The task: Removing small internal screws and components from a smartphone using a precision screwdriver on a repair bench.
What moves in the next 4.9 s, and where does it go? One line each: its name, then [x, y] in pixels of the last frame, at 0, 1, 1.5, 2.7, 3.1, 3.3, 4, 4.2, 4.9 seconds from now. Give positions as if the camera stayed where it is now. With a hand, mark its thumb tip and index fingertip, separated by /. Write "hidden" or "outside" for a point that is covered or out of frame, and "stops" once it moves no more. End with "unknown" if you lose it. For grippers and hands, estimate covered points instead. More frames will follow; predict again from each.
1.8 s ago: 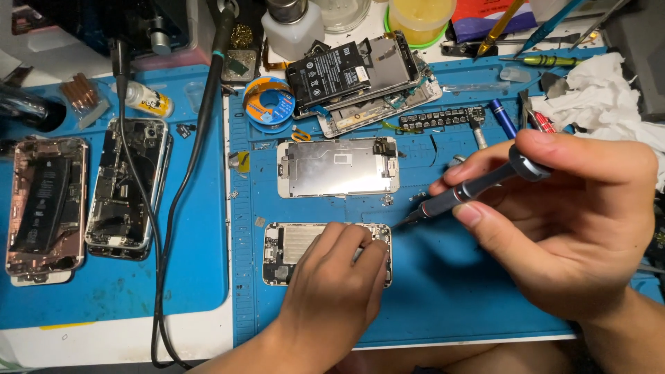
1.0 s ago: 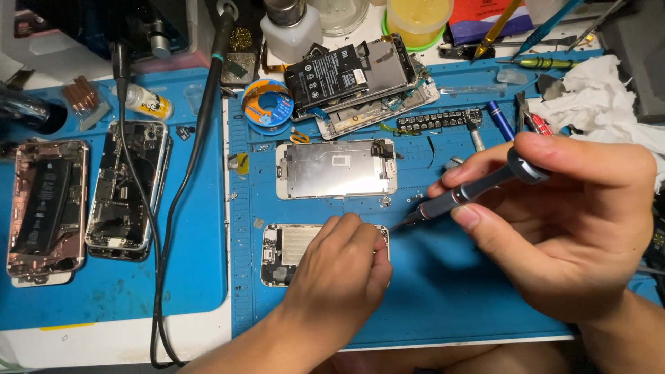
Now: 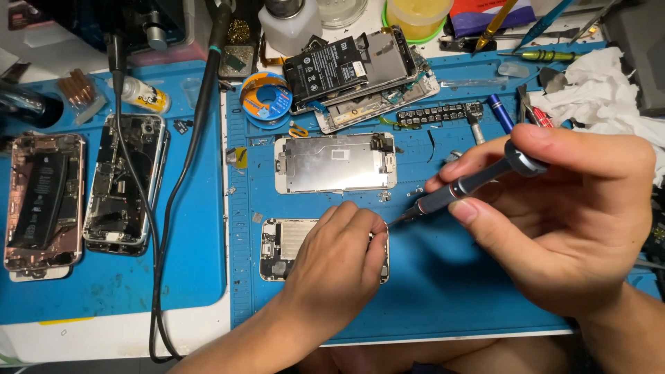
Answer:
gray precision screwdriver: [465, 186] [466, 185] [430, 182] [414, 188] [414, 189] [415, 189] [401, 218] [399, 229] [405, 226]
left hand: [381, 235]/[379, 237] [376, 241]/[380, 240] [392, 270]/[387, 245] [394, 269]/[385, 243] [394, 268]/[384, 242] [393, 269]/[383, 243] [392, 267]/[383, 250] [393, 267]/[384, 246] [391, 280]/[384, 243]
right hand: [464, 209]/[534, 143] [464, 209]/[533, 140] [435, 203]/[457, 136] [423, 212]/[433, 152] [422, 211]/[433, 151] [423, 211]/[434, 151] [406, 238]/[420, 192] [409, 247]/[406, 218] [409, 253]/[420, 214]

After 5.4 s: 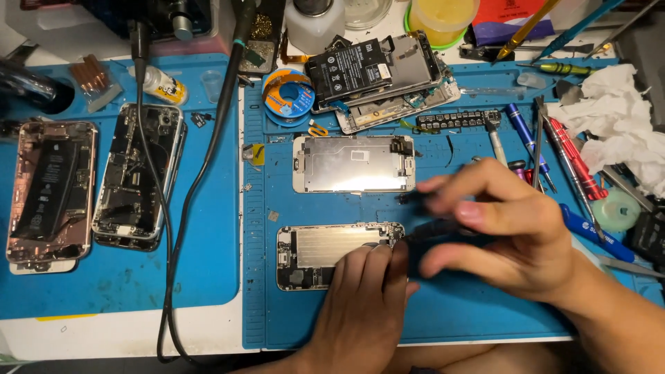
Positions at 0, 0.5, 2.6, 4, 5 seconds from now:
gray precision screwdriver: [436, 229] [434, 238] [504, 142] [487, 176] [450, 205]
tiny metal phone bracket: [403, 198] [403, 198] [403, 198] [415, 219] [417, 227]
left hand: [416, 285]/[404, 251] [416, 289]/[405, 242] outside [416, 226]/[415, 220] [414, 233]/[421, 218]
right hand: [437, 273]/[461, 210] [460, 254]/[452, 235] [521, 127]/[579, 64] [488, 169]/[487, 95] [428, 225]/[409, 177]

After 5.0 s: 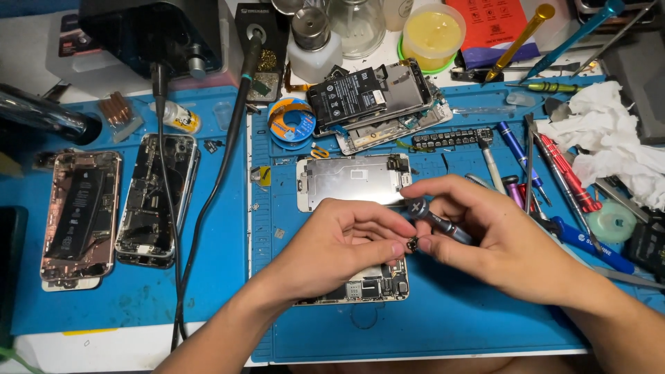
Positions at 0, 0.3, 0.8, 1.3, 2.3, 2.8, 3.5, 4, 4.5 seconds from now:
gray precision screwdriver: [441, 223] [438, 226] [434, 224] [435, 222] [429, 237] [425, 238] [426, 226] stops
left hand: [407, 251]/[414, 236] [404, 248]/[411, 236] [402, 245]/[399, 238] [401, 242]/[408, 232] [398, 239]/[399, 210] [399, 240]/[399, 212] [392, 243]/[394, 224] [392, 244]/[401, 228] [391, 247]/[393, 253]
right hand: [421, 242]/[403, 197] [415, 247]/[399, 200] [413, 249]/[399, 200] [412, 244]/[398, 198] [412, 255]/[396, 227] [413, 251]/[396, 225] [419, 236]/[398, 212] [425, 235]/[401, 213] [426, 236]/[401, 212]

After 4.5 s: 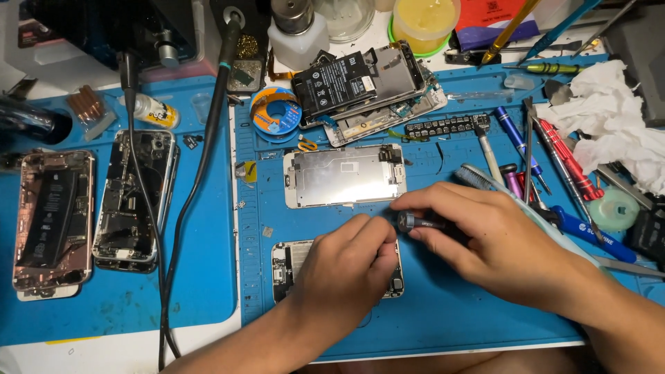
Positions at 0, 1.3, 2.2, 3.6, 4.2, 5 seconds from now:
gray precision screwdriver: [424, 223] [508, 155] [471, 165] [479, 173] [477, 177] [482, 180]
left hand: [384, 244]/[386, 250] [382, 233]/[378, 224] [371, 217]/[377, 216] [404, 241]/[402, 222] [405, 236]/[403, 239] [405, 237]/[403, 240]
right hand: [420, 231]/[394, 207] [528, 128]/[553, 75] [492, 153]/[522, 120] [512, 160]/[557, 116] [511, 171]/[560, 126] [516, 177]/[564, 130]

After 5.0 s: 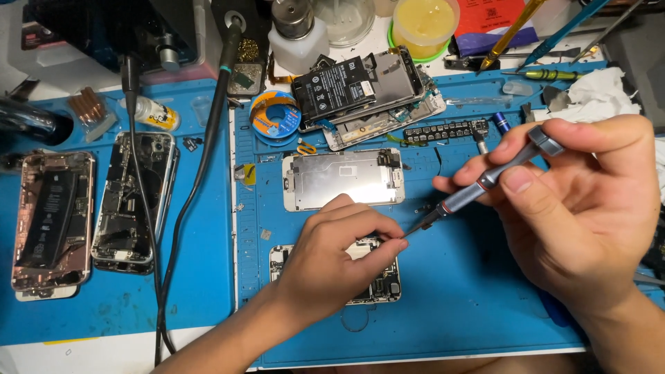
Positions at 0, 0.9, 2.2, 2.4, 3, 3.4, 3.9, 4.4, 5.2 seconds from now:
gray precision screwdriver: [478, 186] [476, 185] [432, 209] [423, 210] [418, 214] [419, 212] [428, 187] stops
left hand: [402, 242]/[400, 245] [403, 240]/[397, 243] [384, 238]/[388, 231] [385, 243]/[383, 238] [386, 248]/[378, 233] [387, 249]/[383, 234] stops
right hand: [512, 184]/[559, 138] [507, 184]/[555, 144] [441, 234]/[465, 186] [435, 234]/[454, 184] [430, 236]/[447, 186] [433, 237]/[453, 185] [440, 190]/[465, 135] stops

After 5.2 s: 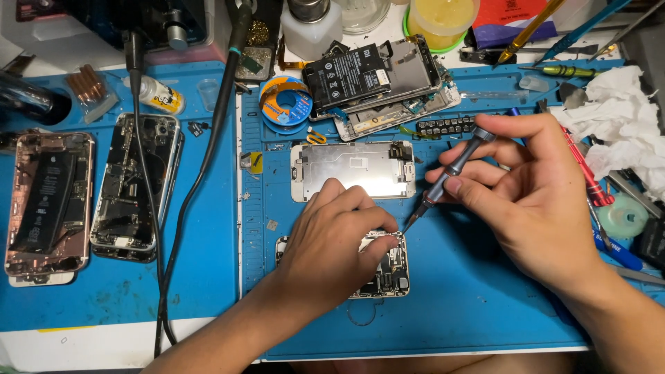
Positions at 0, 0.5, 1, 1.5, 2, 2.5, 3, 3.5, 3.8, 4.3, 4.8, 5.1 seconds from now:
gray precision screwdriver: [444, 181] [438, 206] [433, 235] [444, 223] [442, 240] [437, 226] [438, 223] [432, 222] [427, 226] [424, 222] [435, 216] [432, 216]
right hand: [461, 184]/[485, 131] [445, 231]/[477, 176] [430, 269]/[447, 248] [471, 248]/[467, 234] [437, 259]/[460, 258] [441, 244]/[447, 231] [463, 227]/[433, 200] [443, 242]/[448, 221] [434, 244]/[446, 223] [428, 247]/[439, 214] [437, 242]/[460, 202] [434, 243]/[451, 200]

